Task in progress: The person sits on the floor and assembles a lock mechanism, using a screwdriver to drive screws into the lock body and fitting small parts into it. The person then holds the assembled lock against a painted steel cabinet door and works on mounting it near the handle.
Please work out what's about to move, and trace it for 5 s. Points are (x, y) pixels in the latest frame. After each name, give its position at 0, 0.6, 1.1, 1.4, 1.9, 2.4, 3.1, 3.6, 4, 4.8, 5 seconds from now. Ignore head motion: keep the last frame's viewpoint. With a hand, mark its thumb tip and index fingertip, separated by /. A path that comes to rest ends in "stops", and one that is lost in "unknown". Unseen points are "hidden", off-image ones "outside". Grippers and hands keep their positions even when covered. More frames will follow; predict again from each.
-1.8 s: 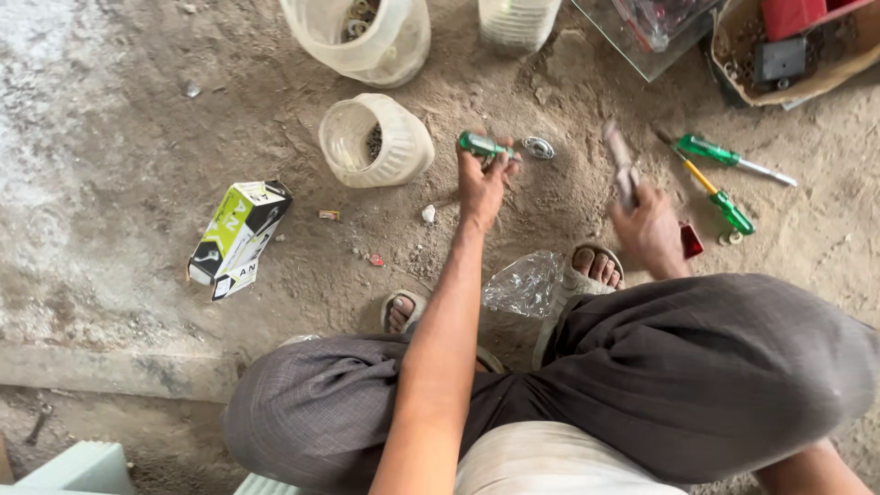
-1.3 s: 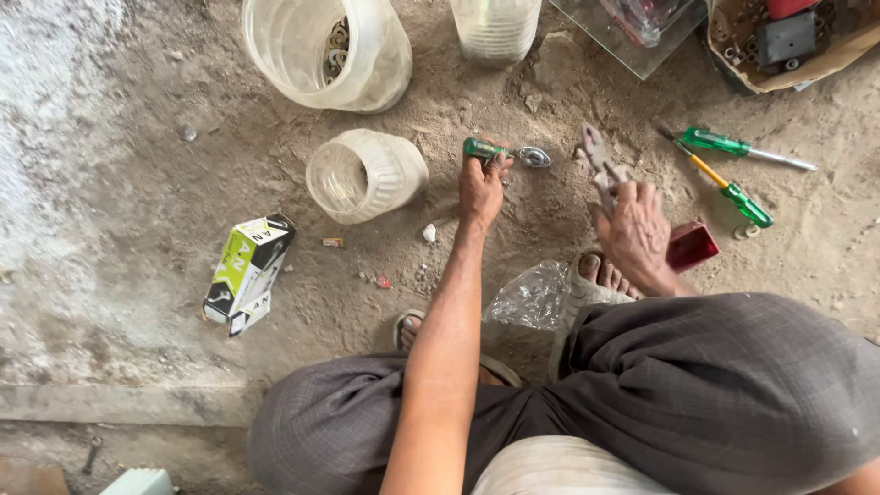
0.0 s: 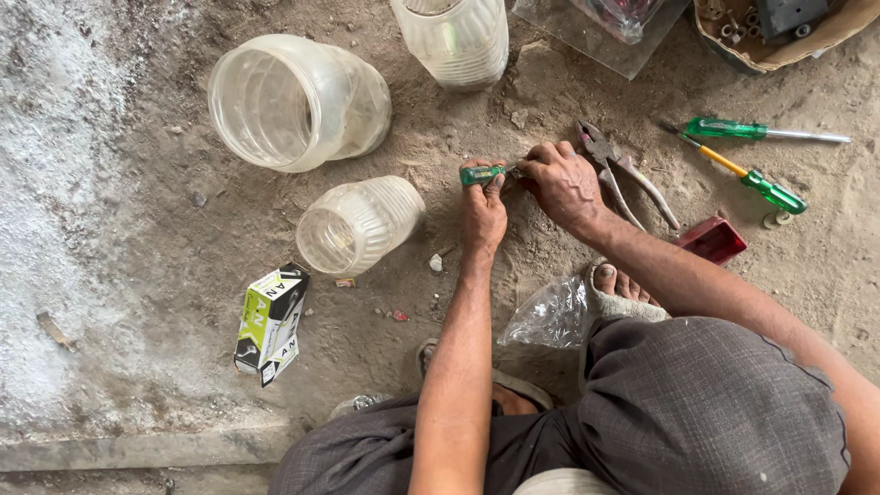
short green-handled screwdriver: (484, 175) (490, 172) (497, 172) (501, 171) (515, 165) (516, 163) (519, 161) (517, 154) (493, 156) (481, 174) (467, 179)
metal pliers: (615, 165) (615, 165) (615, 165) (602, 153) (608, 170) (538, 179) (535, 178) (550, 176) (594, 181) (616, 195) (616, 195)
oval chrome lock piece: (517, 170) (521, 171) (526, 172) (529, 174) (529, 174) (529, 174) (529, 174) (529, 174) (529, 174) (536, 164) (533, 160)
left hand: (500, 174)/(492, 163) (504, 173)/(503, 162) (503, 173)/(508, 163) (501, 171)/(513, 160) (508, 167)/(522, 155) (514, 168)/(532, 147) (511, 169)/(528, 141) (508, 154)/(521, 136) (510, 155)/(506, 143) (503, 184)/(498, 181) (490, 186)/(483, 181)
right hand: (528, 177)/(517, 159) (523, 179)/(515, 160) (518, 180)/(515, 163) (576, 193)/(603, 146) (607, 205)/(616, 187) (564, 208)/(580, 166) (563, 206)/(575, 171) (577, 202)/(585, 162) (598, 204)/(625, 150) (548, 175)/(551, 155) (549, 168)/(553, 157)

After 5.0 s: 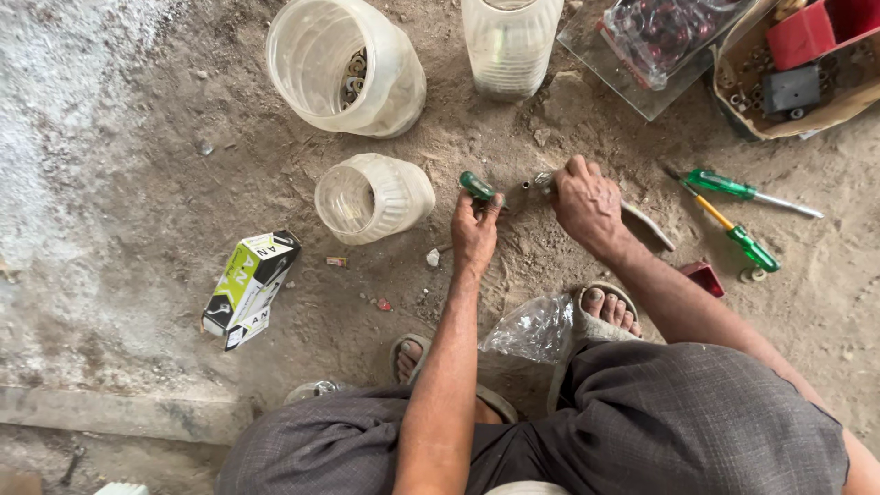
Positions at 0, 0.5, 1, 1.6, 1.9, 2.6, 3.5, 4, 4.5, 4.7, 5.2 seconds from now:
short green-handled screwdriver: (477, 187) (478, 193) (482, 192) (490, 188) (485, 192) (504, 187) (524, 185) (520, 178) (516, 171) (508, 178) (478, 165)
metal pliers: (638, 217) (638, 217) (638, 217) (638, 217) (638, 217) (638, 217) (606, 194) (539, 175) (586, 178) (590, 192) (609, 222)
oval chrome lock piece: (545, 180) (547, 183) (546, 193) (536, 197) (539, 204) (537, 199) (534, 194) (534, 194) (534, 194) (534, 194) (567, 189)
left hand: (497, 198)/(491, 192) (494, 199)/(489, 190) (498, 199)/(493, 188) (502, 194)/(502, 184) (501, 196)/(498, 186) (515, 192)/(515, 182) (521, 182)/(534, 180) (523, 185)/(538, 171) (516, 175)/(523, 162) (523, 178)/(521, 168) (499, 163)/(500, 157)
right hand: (555, 193)/(560, 184) (560, 192)/(563, 182) (553, 197)/(547, 191) (542, 202)/(535, 190) (548, 208)/(540, 198) (543, 202)/(540, 196) (606, 226)/(616, 208) (575, 223)/(581, 167) (588, 223)/(615, 162) (577, 209)/(606, 169) (580, 189)/(570, 200)

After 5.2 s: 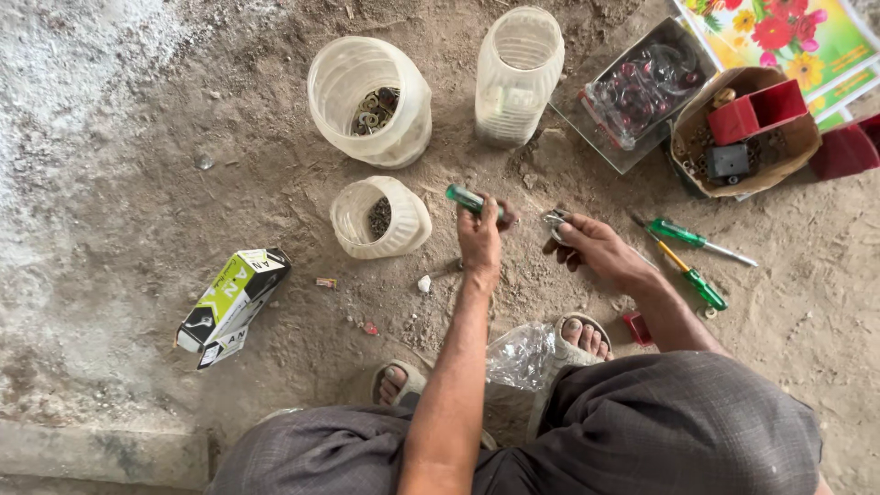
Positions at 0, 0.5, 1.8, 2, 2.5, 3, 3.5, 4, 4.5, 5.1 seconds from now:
short green-handled screwdriver: (472, 202) (518, 246) (491, 198) (589, 87) (497, 104) (468, 140) (420, 144) (453, 159) (449, 161) (470, 166)
oval chrome lock piece: (557, 224) (560, 230) (478, 156) (452, 132) (343, 83) (380, 139) (389, 143) (399, 126) hidden hidden
left hand: (491, 202)/(491, 198) (514, 259)/(514, 257) (527, 199)/(518, 187) (456, 128)/(459, 128) (363, 55)/(375, 49) (401, 133)/(402, 61) (385, 144)/(395, 90) (363, 161)/(389, 89) (384, 173)/(410, 102) (392, 140)/(389, 107)
right hand: (561, 230)/(551, 240) (565, 233)/(552, 227) (506, 213)/(492, 174) (556, 144)/(586, 108) (489, 143)/(484, 82) (472, 183)/(460, 122) (447, 189)/(449, 151) (443, 179)/(452, 146) (443, 188)/(450, 160) (477, 185)/(479, 160)

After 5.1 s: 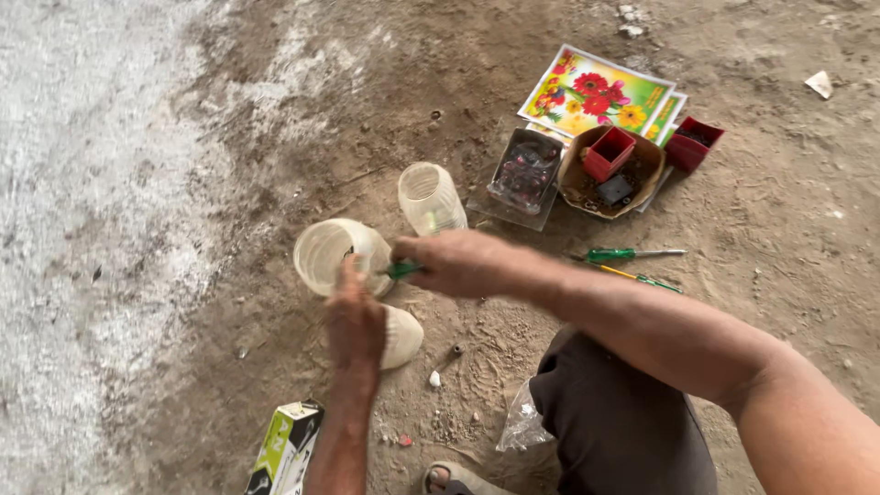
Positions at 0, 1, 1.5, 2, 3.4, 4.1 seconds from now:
short green-handled screwdriver: (401, 269) (570, 341) stops
oval chrome lock piece: hidden (336, 337) (351, 340) (384, 317) (405, 313) (386, 323)
red plastic box of screws: (693, 143) (693, 143) (689, 133) (697, 197) stops
left hand: (358, 277)/(350, 258) (340, 330)/(342, 316) (353, 342)/(355, 322) (380, 317)/(390, 308) (395, 331)/(401, 295) (375, 341)/(386, 306)
right hand: (412, 279)/(410, 265) (604, 174)/(600, 146) (673, 144)/(679, 117) (707, 194)/(697, 194) (703, 213)/(698, 212) (642, 256)/(634, 249)

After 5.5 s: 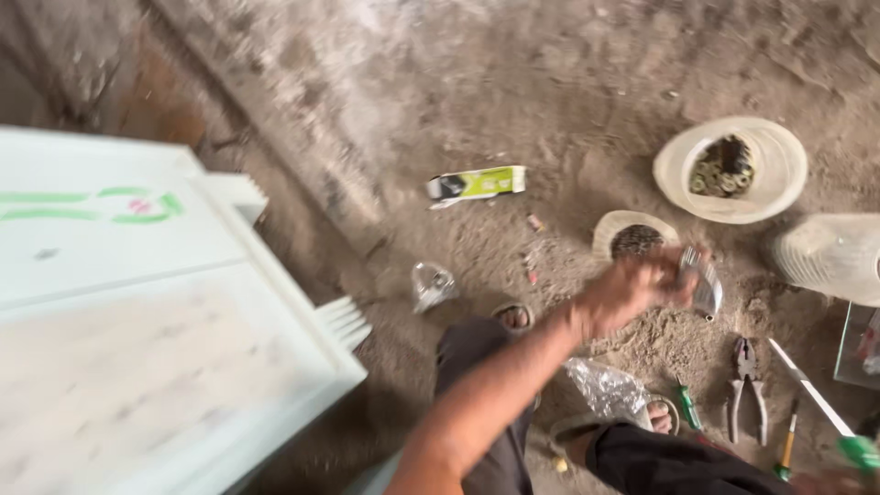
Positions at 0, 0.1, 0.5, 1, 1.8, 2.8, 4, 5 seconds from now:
oval chrome lock piece: (703, 285) (694, 329) (680, 452) (429, 356) outside outside outside outside
long green-handled screwdriver with steel shaft: (842, 429) (824, 435) outside (364, 479) outside outside outside outside
left hand: (688, 298)/(704, 280) (678, 333)/(698, 314) (680, 463)/(678, 465) (405, 368)/(445, 347) outside outside outside outside
right hand: (840, 436)/(862, 436) (829, 440)/(851, 438) outside/(632, 470) (484, 487)/(486, 403) outside outside outside outside

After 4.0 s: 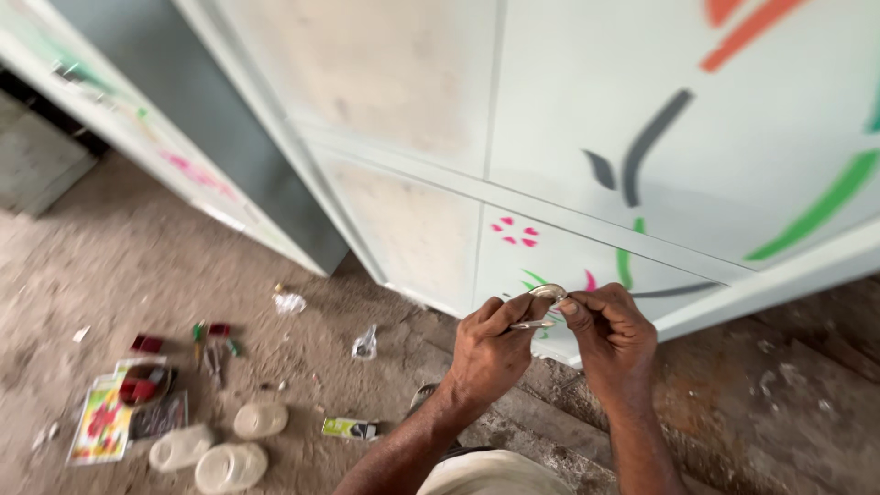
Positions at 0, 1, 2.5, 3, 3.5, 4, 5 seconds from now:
oval chrome lock piece: (547, 294) (434, 256) outside outside outside outside outside
long green-handled screwdriver with steel shaft: (512, 327) (413, 275) outside outside outside outside outside
small dark screws: (568, 296) (452, 257) hidden hidden hidden hidden hidden
left hand: (528, 322)/(545, 297) (419, 280)/(430, 260) outside outside outside outside outside
right hand: (563, 307)/(565, 297) (449, 266)/(450, 263) outside outside outside outside outside

